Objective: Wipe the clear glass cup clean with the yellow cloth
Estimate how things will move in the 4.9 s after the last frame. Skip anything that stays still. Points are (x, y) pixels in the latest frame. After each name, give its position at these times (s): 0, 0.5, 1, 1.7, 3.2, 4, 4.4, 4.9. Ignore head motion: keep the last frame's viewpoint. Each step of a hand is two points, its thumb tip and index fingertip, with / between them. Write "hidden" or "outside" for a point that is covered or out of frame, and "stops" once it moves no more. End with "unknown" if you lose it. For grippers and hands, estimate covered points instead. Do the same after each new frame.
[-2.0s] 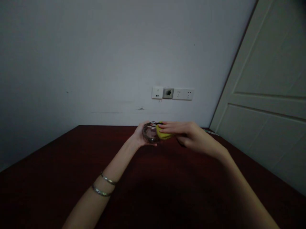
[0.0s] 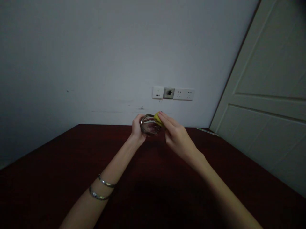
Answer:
clear glass cup: (150, 125) (142, 121) (143, 121) (144, 122) hidden (144, 125) (147, 127) (153, 138)
yellow cloth: (158, 119) (150, 128) (157, 119) (143, 130) (154, 128) (156, 131) (172, 136) (175, 146)
left hand: (145, 116)/(152, 116) (134, 118)/(142, 114) unknown
right hand: (169, 131)/(155, 114) (159, 140)/(148, 122) (167, 129)/(156, 118) (151, 140)/(139, 126) (168, 139)/(148, 130) (171, 138)/(151, 128) (174, 126)/(165, 122) (160, 130)/(160, 136)

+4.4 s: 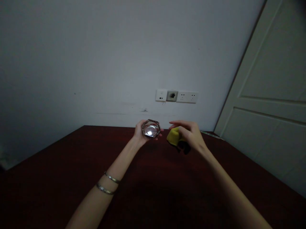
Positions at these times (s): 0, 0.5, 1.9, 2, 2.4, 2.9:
clear glass cup: (151, 129) (157, 140) (162, 129) (159, 129) (160, 134) (160, 136)
yellow cloth: (176, 139) (179, 149) (173, 144) (177, 142) (184, 129) (171, 129)
left hand: (149, 121)/(159, 123) (154, 121)/(167, 130) (154, 121)/(162, 127) (152, 122)/(161, 127) (156, 123)/(167, 132) (156, 121)/(167, 131)
right hand: (178, 129)/(169, 125) (164, 133)/(164, 139) (165, 127)/(167, 129) (169, 124)/(169, 126) (192, 112)/(188, 116) (163, 132)/(161, 119)

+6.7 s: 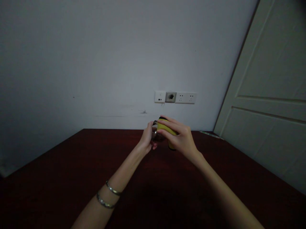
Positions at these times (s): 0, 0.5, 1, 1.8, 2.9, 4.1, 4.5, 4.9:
yellow cloth: (168, 130) (168, 130) (168, 130) (160, 130) (165, 130) (175, 131) (174, 133) (172, 132)
right hand: (159, 132)/(157, 121) (161, 129)/(159, 120) (161, 129)/(159, 119) (157, 138)/(151, 129) (162, 137)/(156, 128) (161, 137)/(164, 116) (162, 133)/(163, 116) (161, 130)/(164, 116)

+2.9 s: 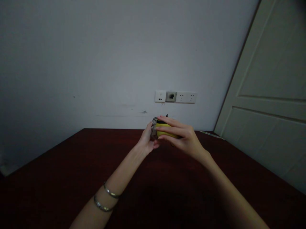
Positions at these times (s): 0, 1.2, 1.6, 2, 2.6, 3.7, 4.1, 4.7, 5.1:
clear glass cup: (156, 128) (162, 131) (162, 131) (161, 131) (160, 130) (161, 131) (160, 130) (159, 128) (159, 125)
yellow cloth: (165, 130) (175, 131) (175, 132) (172, 132) (170, 131) (172, 132) (172, 133) (170, 133) (167, 130)
left hand: (154, 121)/(161, 128) (149, 119)/(162, 122) (165, 148)/(163, 117) (163, 148)/(162, 121) (167, 141)/(162, 122) (169, 146)/(163, 121) (167, 144)/(163, 121) (168, 141)/(164, 121) (166, 129)/(162, 123)
right hand: (162, 137)/(156, 128) (161, 137)/(164, 116) (162, 133)/(163, 116) (161, 130)/(164, 116) (171, 120)/(165, 113) (166, 124)/(162, 116) (169, 121)/(164, 114) (167, 123)/(165, 115) (167, 126)/(161, 117)

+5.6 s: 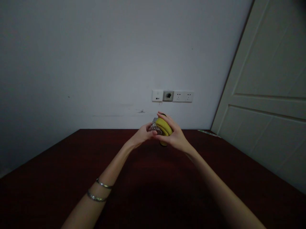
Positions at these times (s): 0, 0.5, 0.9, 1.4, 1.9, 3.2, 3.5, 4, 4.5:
left hand: (159, 132)/(161, 126) (159, 145)/(158, 126) (164, 147)/(161, 123) (164, 145)/(160, 124) (162, 139)/(159, 120) (163, 138)/(160, 125) (163, 137)/(160, 123) (163, 136)/(160, 122) (163, 134)/(161, 123)
right hand: (155, 137)/(157, 114) (160, 128)/(156, 116) (164, 121)/(159, 116) (158, 130)/(154, 121) (156, 132)/(152, 123) (160, 127)/(157, 119) (158, 127)/(155, 120) (156, 129)/(152, 122) (159, 129)/(156, 122)

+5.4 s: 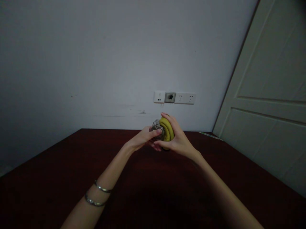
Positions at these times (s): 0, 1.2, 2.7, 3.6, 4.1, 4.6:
left hand: (162, 132)/(165, 134) (163, 148)/(161, 125) (164, 146)/(164, 124) (164, 140)/(161, 126) (165, 141)/(165, 127) (162, 139)/(159, 128)
right hand: (156, 143)/(161, 114) (165, 125)/(160, 119) (161, 130)/(156, 122) (164, 126)/(161, 119) (166, 125)/(163, 117) (159, 131)/(155, 124)

